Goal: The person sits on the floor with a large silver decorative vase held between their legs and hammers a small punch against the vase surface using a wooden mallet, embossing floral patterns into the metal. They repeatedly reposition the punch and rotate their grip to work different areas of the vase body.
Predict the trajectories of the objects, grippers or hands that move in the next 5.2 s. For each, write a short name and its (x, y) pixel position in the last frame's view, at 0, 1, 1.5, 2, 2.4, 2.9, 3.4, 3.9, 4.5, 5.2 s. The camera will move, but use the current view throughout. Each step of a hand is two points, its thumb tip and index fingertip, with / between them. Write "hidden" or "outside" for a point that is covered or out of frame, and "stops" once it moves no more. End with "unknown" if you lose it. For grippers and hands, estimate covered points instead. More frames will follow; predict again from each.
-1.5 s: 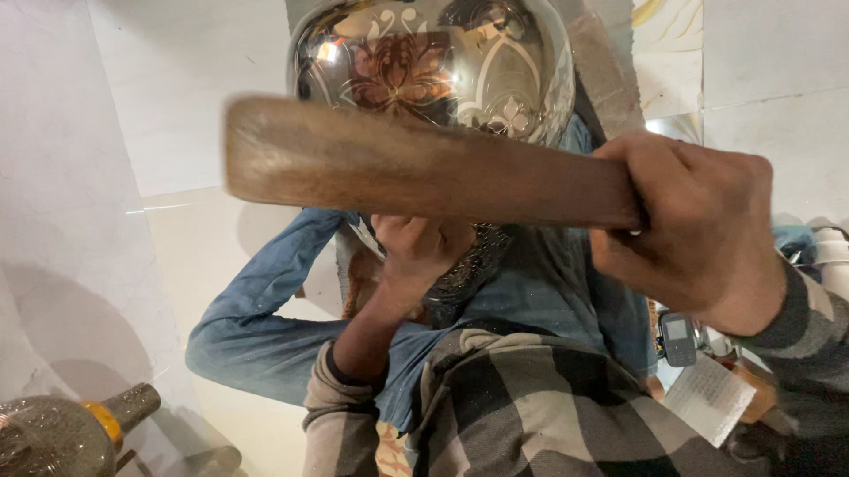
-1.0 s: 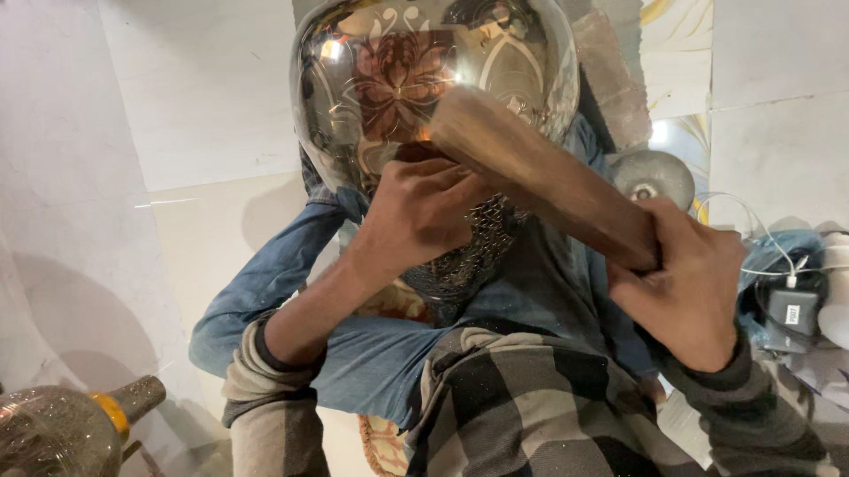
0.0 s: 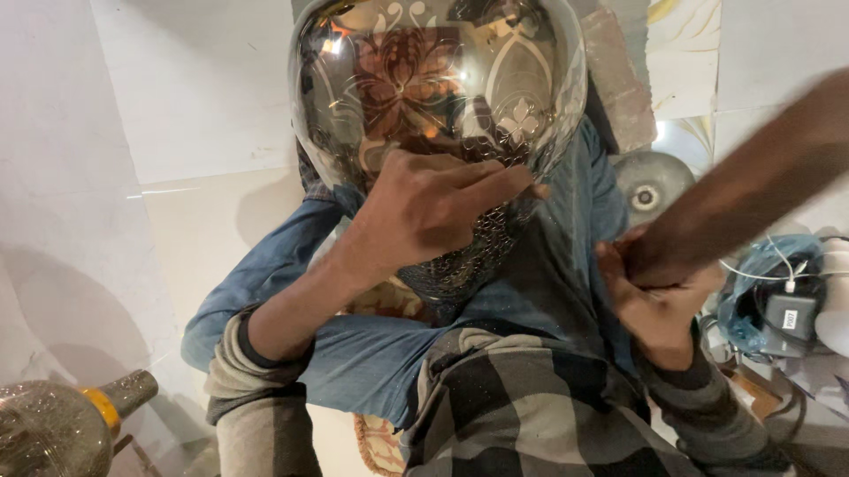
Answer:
wooden mallet stick: (749, 179) (578, 176) (598, 211) (443, 151) (191, 183) (287, 125) (428, 136) (552, 156) (419, 63) (332, 156)
small metal punch: (528, 187) (407, 184) (299, 178) (345, 184) hidden hidden hidden (396, 170) (350, 169) hidden
left hand: (474, 198)/(523, 169) (394, 177)/(398, 161) (326, 187)/(304, 162) (347, 190)/(325, 169) (362, 210)/(352, 187) (359, 203)/(340, 173) (381, 197)/(380, 155) (371, 169)/(394, 153) (344, 182)/(331, 152) (359, 210)/(338, 175)
right hand: (611, 240)/(629, 240) (581, 251)/(603, 230) (533, 283)/(542, 263) (473, 263)/(490, 229) (348, 260)/(287, 162) (417, 212)/(404, 143) (524, 224)/(531, 170) (529, 256)/(549, 241) (493, 219)/(495, 156) (455, 196)/(422, 146)

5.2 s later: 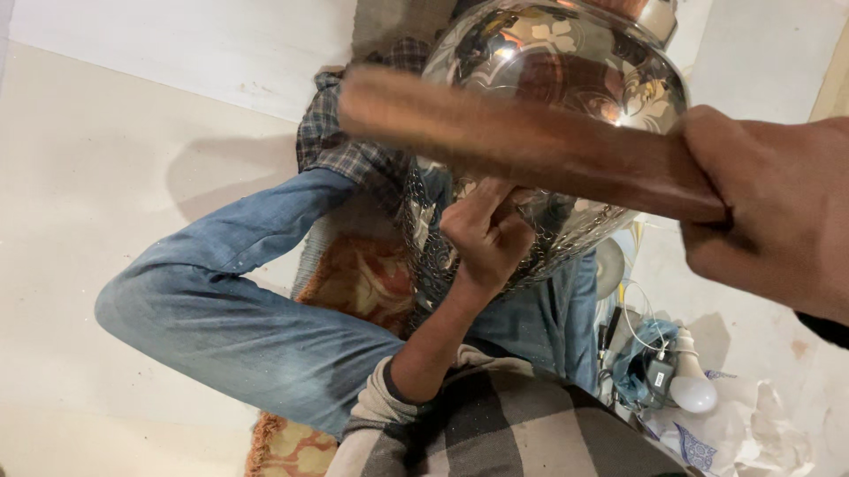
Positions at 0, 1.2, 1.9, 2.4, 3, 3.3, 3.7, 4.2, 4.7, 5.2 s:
wooden mallet stick: (531, 146) (485, 187) (579, 144) (604, 220) (636, 263) (657, 192) (590, 114) (526, 148) (515, 196) (497, 180)
small metal punch: hidden hidden (550, 196) (549, 177) (548, 149) (522, 179) (535, 183) hidden hidden hidden
left hand: (501, 205)/(514, 165) (503, 215)/(514, 205) (517, 209)/(548, 188) (544, 217)/(611, 204) (545, 169)/(575, 141) (505, 186)/(527, 160) (499, 195)/(535, 160) (504, 214)/(526, 182) (497, 214)/(510, 206) (504, 212)/(514, 193)
right hand: (707, 226)/(687, 177) (656, 224)/(642, 167) (710, 250)/(712, 197) (645, 277)/(669, 256) (553, 311)/(572, 298) (563, 281)/(581, 262) (628, 234)/(656, 184) (691, 232)/(687, 177) (680, 241)/(674, 191) (648, 224)/(619, 136)

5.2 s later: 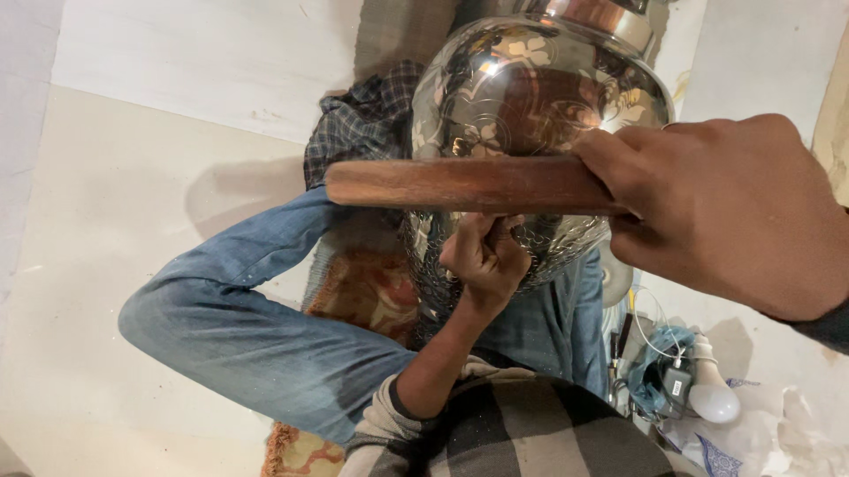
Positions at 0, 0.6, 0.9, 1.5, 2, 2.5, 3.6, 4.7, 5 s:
wooden mallet stick: (478, 186) (472, 213) (459, 209) (617, 150) (626, 268) (610, 259) (498, 212) (617, 278) (601, 281)
small metal punch: hidden hidden hidden (560, 210) (587, 246) (505, 193) hidden (589, 216) (600, 249)
left hand: (492, 217)/(500, 199) (499, 230)/(500, 237) (504, 229)/(512, 221) (515, 226)/(549, 209) (547, 239)/(612, 236) (507, 195)/(516, 176) (492, 233)/(502, 217) (532, 214)/(599, 203) (548, 220)/(613, 237)
right hand: (622, 221)/(588, 140) (630, 233)/(618, 182) (641, 239)/(633, 193) (663, 258)/(677, 204) (606, 311)/(627, 299) (556, 310)/(574, 296) (657, 252)/(652, 203) (542, 322)/(555, 317) (540, 327)/(556, 321)

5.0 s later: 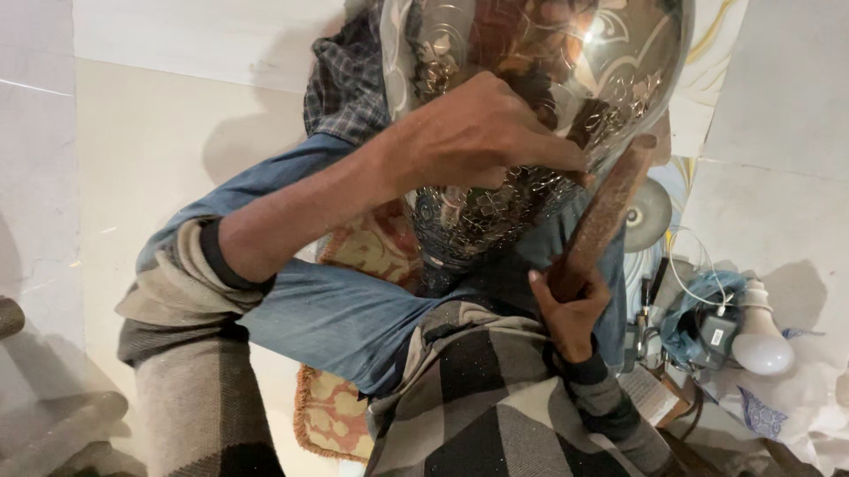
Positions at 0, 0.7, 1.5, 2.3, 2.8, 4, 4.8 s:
wooden mallet stick: (604, 216) (684, 288) (620, 157) (503, 140) (572, 95) (617, 251) (603, 213)
small metal punch: (574, 174) (563, 195) (490, 137) hidden hidden (557, 216) (583, 147)
left hand: (517, 145)/(587, 157) (533, 168)/(583, 192) (480, 126)/(490, 112) (480, 168)/(493, 152) (498, 165)/(536, 128) (510, 189)/(545, 197) (528, 158)/(591, 140)
right hand: (534, 269)/(551, 262) (580, 243)/(597, 242) (576, 249)/(599, 247) (660, 182)/(638, 126) (652, 198)/(682, 155) (563, 233)/(599, 233) (533, 255)/(550, 250)

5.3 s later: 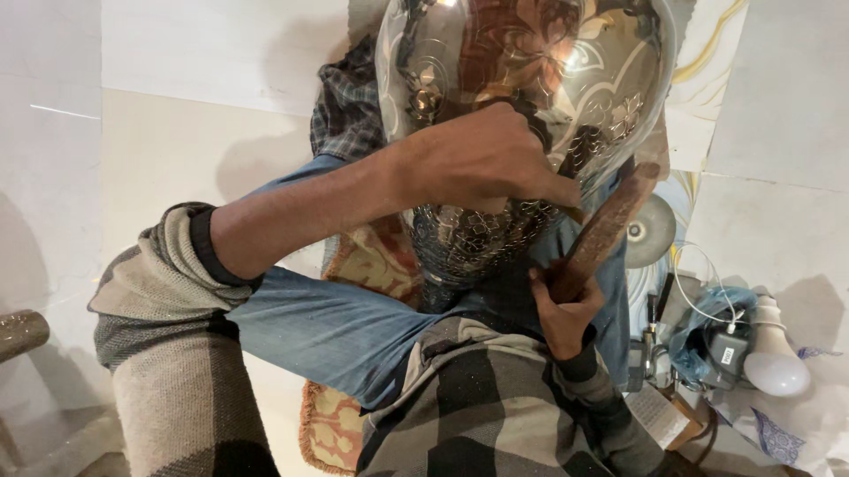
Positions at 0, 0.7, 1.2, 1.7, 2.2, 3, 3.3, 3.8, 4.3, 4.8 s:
wooden mallet stick: (602, 232) (600, 239) (606, 208) (538, 154) (399, 175) (549, 156) (598, 179) (596, 225) (629, 300) (619, 239)
small metal punch: (568, 208) (566, 214) (521, 193) (479, 173) hidden hidden hidden (559, 209) (559, 233) (567, 141)
left hand: (517, 187)/(580, 194) (524, 196)/(581, 211) (504, 187)/(548, 166) (467, 178)/(473, 158) (476, 193)/(480, 184) (494, 204)/(515, 173) (498, 193)/(558, 173) (513, 197)/(580, 201) (523, 205)/(572, 221) (541, 161)/(591, 138)
right hand: (536, 273)/(554, 268) (574, 258)/(603, 256) (626, 275)/(652, 265) (590, 236)/(609, 197) (605, 195)/(595, 152) (635, 222)/(659, 185) (615, 248)/(638, 222) (574, 270)/(599, 258) (551, 253)/(575, 260) (544, 263)/(556, 260)

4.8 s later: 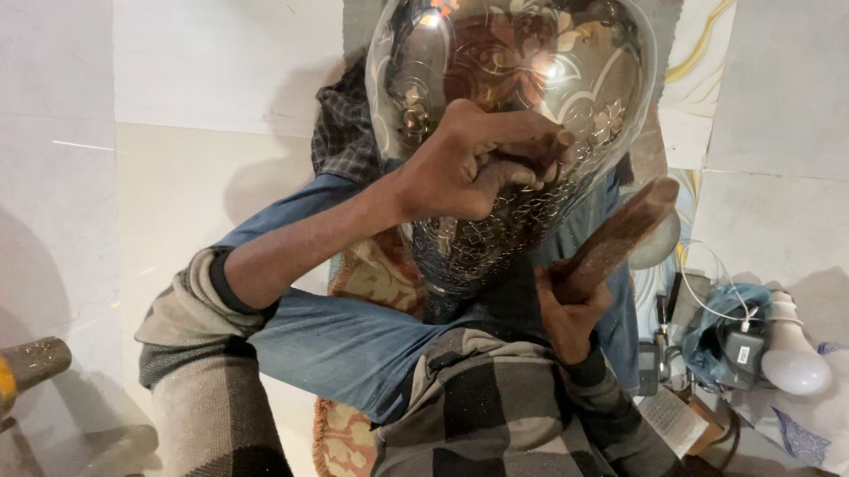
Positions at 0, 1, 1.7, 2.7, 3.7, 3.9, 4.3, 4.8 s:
wooden mallet stick: (617, 241) (613, 265) (650, 177) (487, 196) (590, 158) (676, 187) (648, 254) (604, 223)
small metal punch: (547, 150) (572, 222) (552, 191) hidden hidden (557, 197) (566, 215) (564, 226)
left hand: (525, 170)/(568, 145) (529, 192)/(582, 205) (503, 212)/(543, 182) (493, 198)/(483, 178) (504, 225)/(539, 180) (499, 229)/(542, 190) (501, 226)/(568, 200) (504, 207)/(575, 219)
right hand: (543, 268)/(555, 264) (576, 277)/(603, 283) (634, 250)/(659, 227) (645, 206)/(638, 177) (639, 246)/(649, 198) (631, 259)/(647, 222) (576, 270)/(602, 262) (567, 272)/(597, 260)

